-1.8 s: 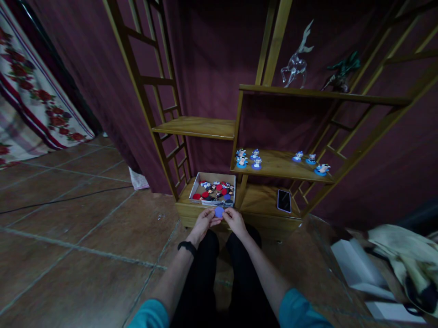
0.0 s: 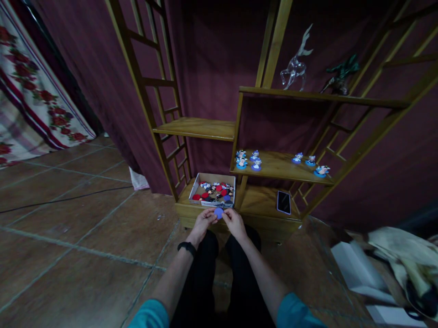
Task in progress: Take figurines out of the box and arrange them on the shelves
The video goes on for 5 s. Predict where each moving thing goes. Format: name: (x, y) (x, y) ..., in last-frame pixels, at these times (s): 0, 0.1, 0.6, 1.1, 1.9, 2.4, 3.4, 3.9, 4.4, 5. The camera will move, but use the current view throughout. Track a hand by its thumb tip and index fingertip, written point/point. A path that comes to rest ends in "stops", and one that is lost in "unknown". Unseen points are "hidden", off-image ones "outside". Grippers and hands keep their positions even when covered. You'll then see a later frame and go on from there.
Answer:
duck figurine with purple base: (219, 212) (219, 212) (219, 209) (217, 210) (220, 212) (220, 211) (220, 212) (222, 211) (228, 214) (233, 214)
left hand: (218, 217)/(217, 211) (218, 217)/(217, 211) (217, 215)/(216, 210) (217, 216)/(214, 211) (219, 217)/(217, 212) (221, 218)/(220, 211) (221, 220)/(219, 212) (224, 220)/(223, 213) (231, 221)/(230, 215) (236, 222)/(234, 215)
right hand: (224, 215)/(223, 216) (224, 215)/(223, 215) (224, 216)/(221, 213) (224, 216)/(220, 212) (222, 220)/(219, 210) (220, 220)/(220, 212) (220, 220)/(218, 213) (222, 221)/(221, 213) (229, 222)/(228, 214) (233, 223)/(231, 213)

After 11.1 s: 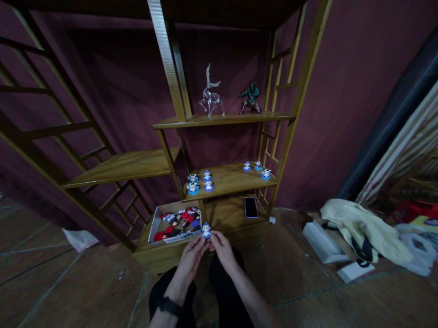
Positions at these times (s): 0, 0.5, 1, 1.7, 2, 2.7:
duck figurine with purple base: (206, 231) (207, 226) (206, 238) (208, 228) (212, 228) (224, 221)
left hand: (206, 241)/(206, 235) (201, 230)/(205, 228) (200, 237)/(207, 239) (206, 229)/(207, 233) (211, 226)/(210, 233) (220, 221)/(224, 227)
right hand: (212, 237)/(209, 234) (214, 235)/(211, 231) (214, 243)/(211, 244) (225, 224)/(221, 219) (220, 229)/(217, 217) (229, 220)/(228, 212)

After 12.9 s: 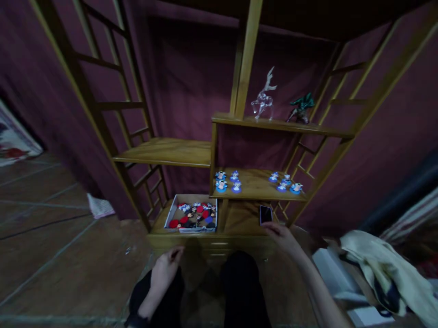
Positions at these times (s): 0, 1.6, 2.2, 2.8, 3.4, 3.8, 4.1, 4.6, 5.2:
duck figurine with purple base: (209, 220) hidden hidden (190, 209) (181, 207) stops
left hand: (182, 252)/(184, 251) (167, 206)/(166, 202) (170, 207)/(170, 203) (187, 208)/(188, 205) (179, 208)/(177, 204) stops

